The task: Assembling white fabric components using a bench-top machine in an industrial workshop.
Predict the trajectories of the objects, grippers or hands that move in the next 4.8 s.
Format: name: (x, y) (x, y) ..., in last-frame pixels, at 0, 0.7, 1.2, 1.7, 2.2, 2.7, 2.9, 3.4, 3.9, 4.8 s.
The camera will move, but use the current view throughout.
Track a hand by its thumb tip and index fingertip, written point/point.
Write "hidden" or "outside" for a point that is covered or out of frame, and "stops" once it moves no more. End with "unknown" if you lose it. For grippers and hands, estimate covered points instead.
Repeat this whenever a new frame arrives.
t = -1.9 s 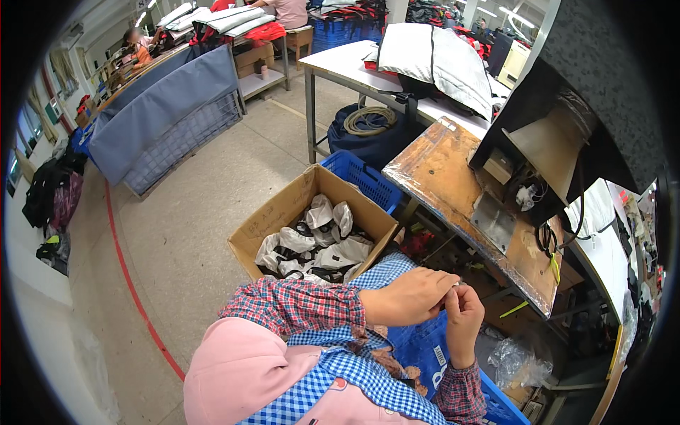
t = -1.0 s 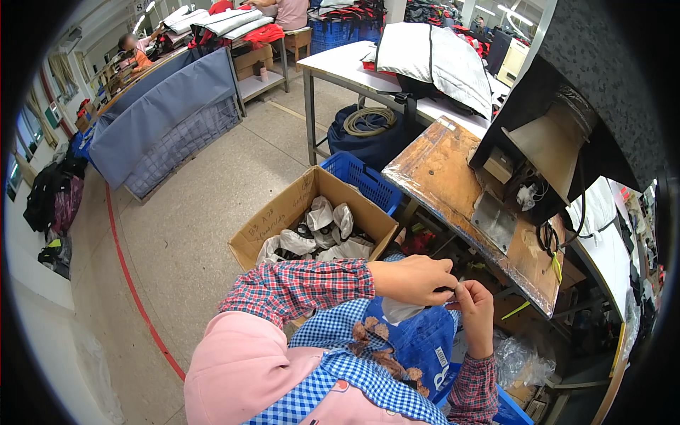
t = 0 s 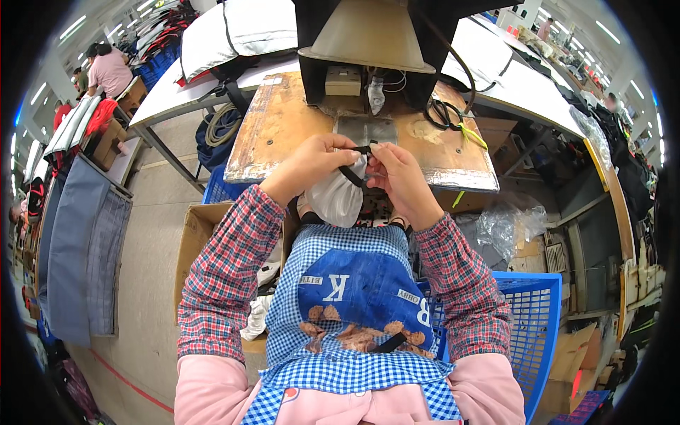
white fabric cover with black elastic band: (338, 191) (347, 163) (348, 163) (351, 162) (352, 162) (353, 162) (349, 165) (336, 203) (336, 204) (338, 164)
left hand: (356, 159)/(356, 156) (363, 123)/(364, 124) (363, 120)/(362, 120) (362, 120)/(363, 120) (363, 120)/(364, 120) (361, 118)/(364, 119) (359, 126)/(361, 125) (349, 165)/(360, 160) (355, 167)/(363, 165) (360, 128)/(360, 129)
right hand: (378, 146)/(371, 155) (384, 118)/(379, 125) (384, 116)/(379, 122) (385, 115)/(380, 121) (386, 115)/(381, 121) (389, 112)/(384, 119) (393, 118)/(388, 125) (379, 172)/(373, 163) (383, 165)/(376, 171) (387, 125)/(376, 129)

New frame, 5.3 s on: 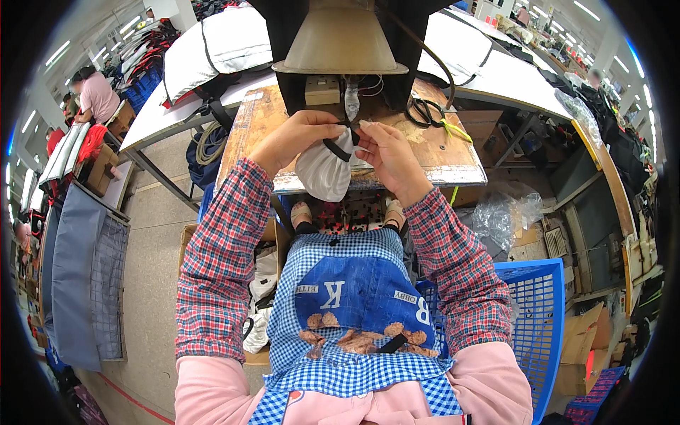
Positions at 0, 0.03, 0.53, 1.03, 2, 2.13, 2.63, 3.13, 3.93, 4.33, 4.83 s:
white fabric cover with black elastic band: (324, 167) (324, 167) (322, 164) (448, 269) hidden hidden hidden hidden hidden hidden hidden
white fabric cover with black elastic band: hidden hidden hidden (198, 275) (222, 253) (220, 252) (206, 246) (216, 256) (274, 299) (274, 333) (283, 304)
left hand: (341, 130)/(341, 129) (341, 130)/(342, 130) (338, 126)/(339, 126) (334, 254)/(335, 233) (242, 267)/(223, 264) (242, 265)/(223, 259) (219, 247)/(224, 250) (246, 258)/(255, 252) (276, 263)/(284, 271) (300, 275)/(305, 288) (293, 255)/(302, 268)
right hand: (367, 124)/(360, 126) (367, 124)/(360, 126) (368, 119)/(359, 121) (458, 260)/(454, 241) (303, 367)/(275, 352) (305, 363)/(275, 350) (305, 316)/(293, 291) (273, 276)/(276, 252) (309, 284)/(299, 266) (320, 296)/(312, 288) (319, 273)/(307, 251)

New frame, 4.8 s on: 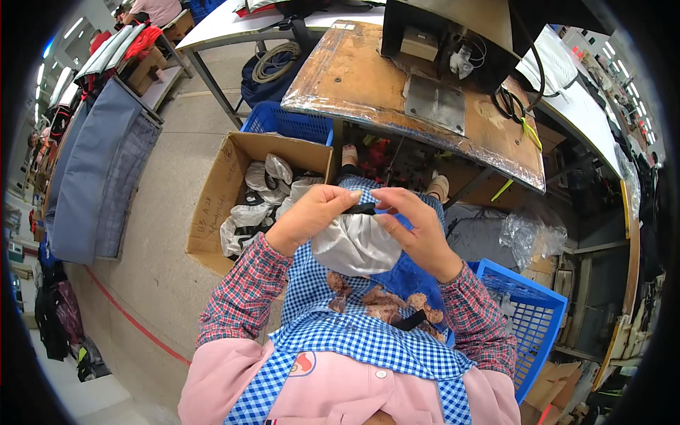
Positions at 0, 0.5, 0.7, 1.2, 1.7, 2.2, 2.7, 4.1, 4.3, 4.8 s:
white fabric cover with black elastic band: (356, 242) (334, 282) (336, 280) (352, 257) (364, 242) (362, 244) (370, 242) (424, 131) (427, 117) (432, 102)
left hand: (355, 194)/(359, 211) (368, 221)/(367, 241) (375, 210)/(371, 234) (382, 227)/(380, 213) (389, 218)/(389, 213) (390, 219)/(388, 213) (390, 212)/(392, 208) (415, 112)/(421, 111) (415, 100)/(420, 106) (427, 85)/(426, 89)
right hand: (382, 221)/(378, 194) (387, 244)/(368, 230) (387, 240)/(378, 230) (404, 217)/(402, 208) (415, 209)/(417, 201) (416, 211)/(417, 204) (420, 208)/(421, 200) (451, 122)/(449, 120) (456, 109)/(452, 109) (462, 95)/(456, 95)

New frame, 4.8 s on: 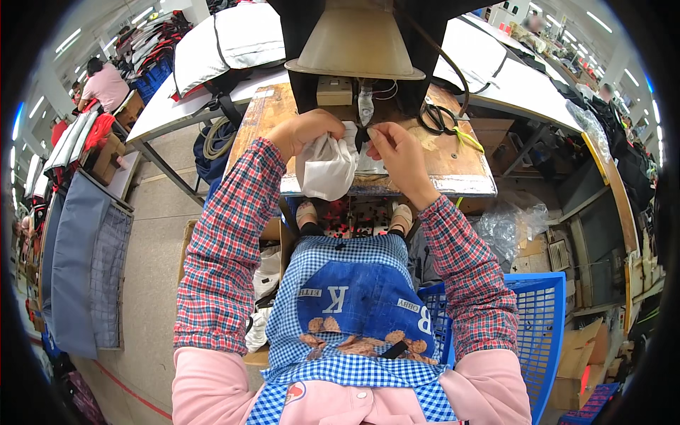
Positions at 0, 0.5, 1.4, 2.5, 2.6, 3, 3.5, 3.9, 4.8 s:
white fabric cover with black elastic band: (327, 164) (329, 161) (327, 160) (336, 224) (335, 224) (329, 238) (321, 257) (333, 197) (348, 170)
left hand: (338, 135)/(339, 139) (341, 128)/(341, 136) (333, 132)/(346, 134) (344, 196)/(365, 183) (336, 206)/(353, 192) (328, 227)/(325, 196) (331, 219)/(338, 215) (342, 159)/(344, 159) (348, 131)/(354, 131)
right hand: (374, 133)/(371, 134) (375, 130)/(372, 130) (377, 127)/(372, 129) (370, 181)/(355, 182) (367, 183)/(352, 183) (337, 196)/(333, 206) (353, 204)/(348, 211) (365, 152)/(361, 162) (376, 127)/(371, 133)

